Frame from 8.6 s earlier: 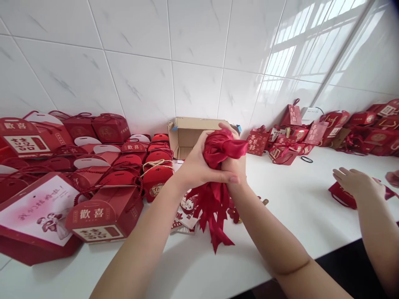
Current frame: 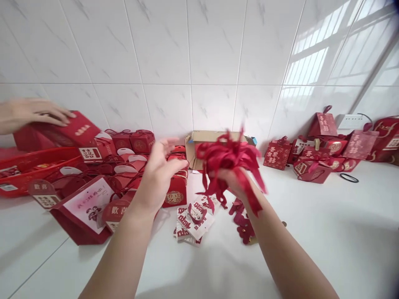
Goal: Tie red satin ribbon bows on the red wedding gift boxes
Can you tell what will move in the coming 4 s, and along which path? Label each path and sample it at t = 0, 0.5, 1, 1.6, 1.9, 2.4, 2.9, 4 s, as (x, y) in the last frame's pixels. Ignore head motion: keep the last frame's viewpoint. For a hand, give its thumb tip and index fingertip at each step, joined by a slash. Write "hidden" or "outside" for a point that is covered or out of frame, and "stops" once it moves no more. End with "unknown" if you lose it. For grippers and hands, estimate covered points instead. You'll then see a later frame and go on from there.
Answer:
bundle of red satin ribbons: (228, 159) (207, 215) (211, 210) (213, 184) (213, 174) (210, 177) (208, 172) (220, 181)
left hand: (183, 159)/(177, 141) (234, 208)/(237, 189) (220, 224)/(223, 182) (212, 185)/(212, 180) (210, 179)/(210, 162) (208, 180)/(210, 153) (209, 175)/(209, 153) (217, 184)/(217, 180)

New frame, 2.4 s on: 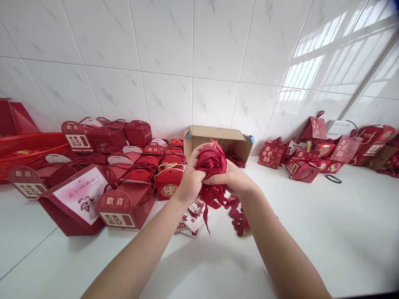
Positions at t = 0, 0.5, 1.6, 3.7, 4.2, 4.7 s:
bundle of red satin ribbons: (212, 170) (211, 165) (223, 174) hidden (199, 155) (199, 155)
left hand: (209, 173)/(212, 147) (211, 168)/(213, 146) (220, 177)/(218, 174) unknown
right hand: (206, 183)/(205, 170) (200, 186)/(200, 156) (201, 190)/(201, 178) unknown

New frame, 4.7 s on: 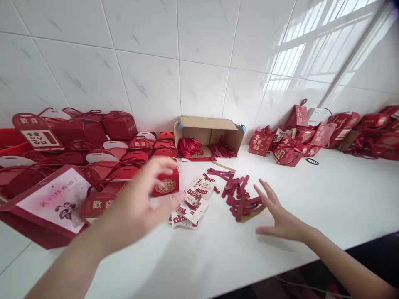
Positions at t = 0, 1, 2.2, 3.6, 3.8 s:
stack of white cards with red print: (193, 202) (185, 222) (193, 212) (192, 213) (193, 200)
pile of dark red handle strips: (240, 197) (228, 174) stops
left hand: (184, 212)/(185, 177) (182, 243)/(184, 217) (190, 208)/(191, 188) (186, 226)/(194, 208) (185, 205)/(189, 202)
right hand: (256, 220)/(254, 184) (222, 187)/(221, 169) (210, 214)/(202, 213) (199, 206)/(193, 193) (211, 192)/(199, 190)

